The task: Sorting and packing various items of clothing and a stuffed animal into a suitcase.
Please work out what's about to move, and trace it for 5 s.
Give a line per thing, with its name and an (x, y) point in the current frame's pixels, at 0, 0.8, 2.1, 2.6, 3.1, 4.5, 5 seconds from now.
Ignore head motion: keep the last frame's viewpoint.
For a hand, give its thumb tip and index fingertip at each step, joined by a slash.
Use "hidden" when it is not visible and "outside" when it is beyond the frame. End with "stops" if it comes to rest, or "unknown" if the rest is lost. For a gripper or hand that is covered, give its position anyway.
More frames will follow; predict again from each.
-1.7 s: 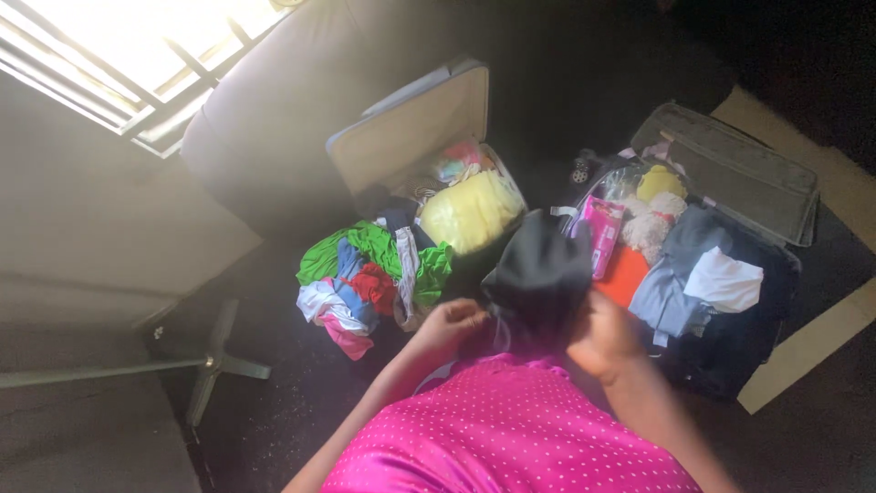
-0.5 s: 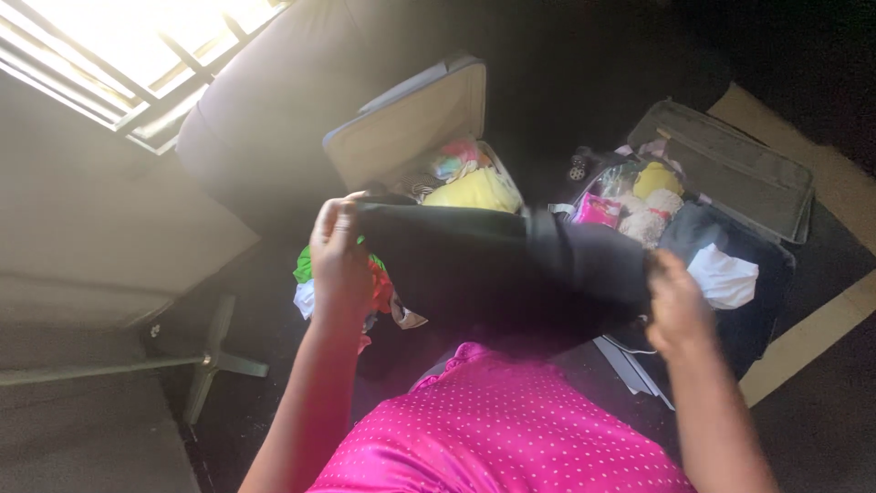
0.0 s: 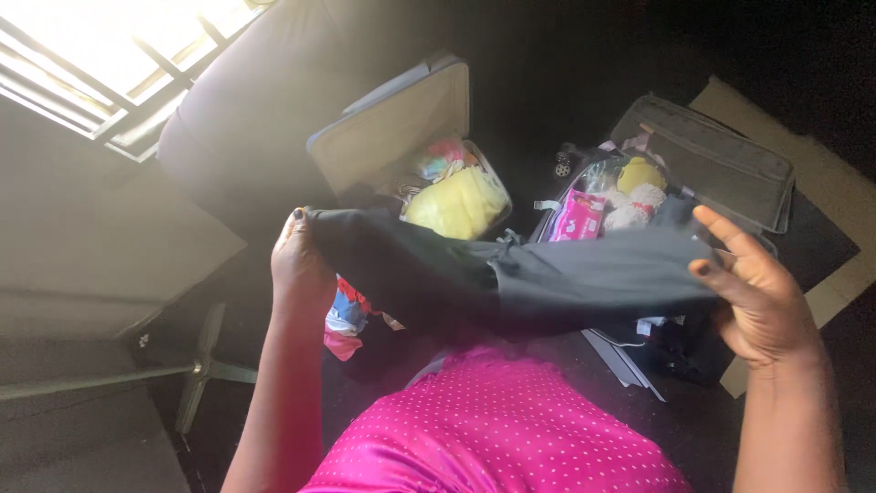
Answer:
black garment: (500, 274) (482, 255) (486, 300) (573, 221) (470, 240) (732, 216) (708, 223)
left hand: (300, 212)/(318, 210) (212, 196)/(233, 197) (479, 304)/(490, 294) (416, 235)/(441, 234) (475, 267)/(475, 244) (561, 283)/(568, 278) (546, 297)/(552, 293)
right hand: (709, 258)/(698, 218) (676, 276)/(677, 257) (520, 316)/(524, 264) (581, 224)/(579, 209) (552, 282)/(544, 278) (730, 224)/(772, 212) (679, 231)/(713, 224)

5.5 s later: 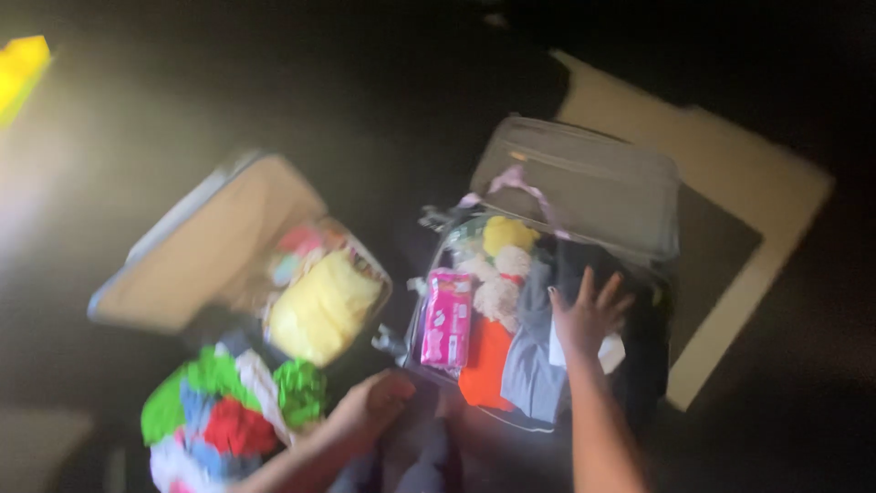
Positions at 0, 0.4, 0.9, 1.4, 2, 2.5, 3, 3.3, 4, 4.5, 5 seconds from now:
light blue shorts: (203, 422) (203, 422) (203, 422) (203, 422) (203, 422) (236, 430) (17, 492) (65, 487) outside outside outside
white and pink garment: (178, 468) (178, 468) (178, 468) (188, 475) (145, 416) (228, 361) stops
left hand: (402, 405)/(408, 395) (309, 400)/(313, 396) outside (238, 473)/outside (145, 459)/(156, 440) (245, 454)/(227, 471) outside outside outside outside outside
right hand: (550, 294)/(590, 272) (413, 337)/(421, 323) (221, 472)/(227, 457) outside/(226, 489) (158, 450)/(180, 421) (196, 463)/(206, 448) (200, 464)/(219, 452) (135, 460)/(147, 437) outside outside outside

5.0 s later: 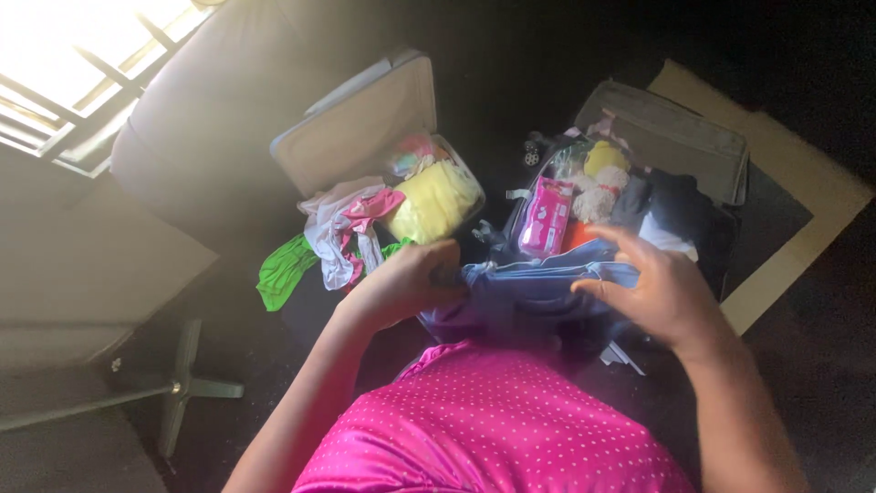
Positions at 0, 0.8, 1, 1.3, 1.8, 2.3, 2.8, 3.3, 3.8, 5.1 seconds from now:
light blue shorts: (527, 294) (516, 239) (505, 266) (470, 279) (495, 273) (481, 299) (447, 302) (437, 291) (481, 216) (453, 267)
left hand: (468, 301)/(453, 278) (475, 267)/(467, 245) (494, 297)/(497, 269) (477, 335)/(498, 291) (483, 300)/(464, 283) (432, 273)/(425, 242) (418, 292)/(424, 260) (413, 214)/(444, 189) (428, 221)/(443, 185) (481, 249)/(470, 255)
right hand: (582, 282)/(588, 242) (566, 246)/(604, 186) (521, 295)/(510, 241) (514, 296)/(510, 279) (581, 258)/(561, 232) (550, 282)/(554, 257) (575, 227)/(560, 227) (458, 257)/(463, 208) (519, 206)/(511, 202) (470, 299)/(483, 218)

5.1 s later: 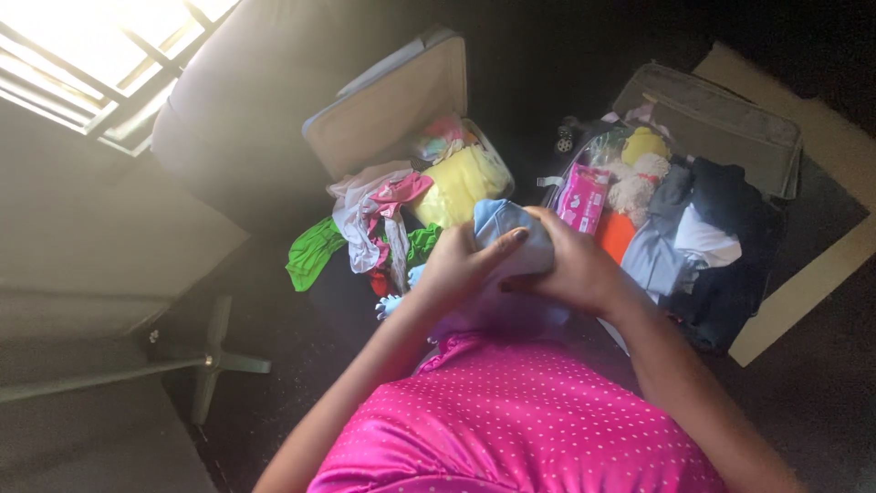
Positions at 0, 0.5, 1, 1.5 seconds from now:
light blue shorts: (506, 260) (531, 222) (497, 242) (571, 259)
left hand: (517, 241)/(504, 246) (469, 227)/(472, 219) (470, 213)/(471, 201) (561, 208)/(573, 212)
right hand: (505, 291)/(520, 210) (531, 232)/(554, 200) (539, 240)/(567, 214) (577, 253)/(602, 224)

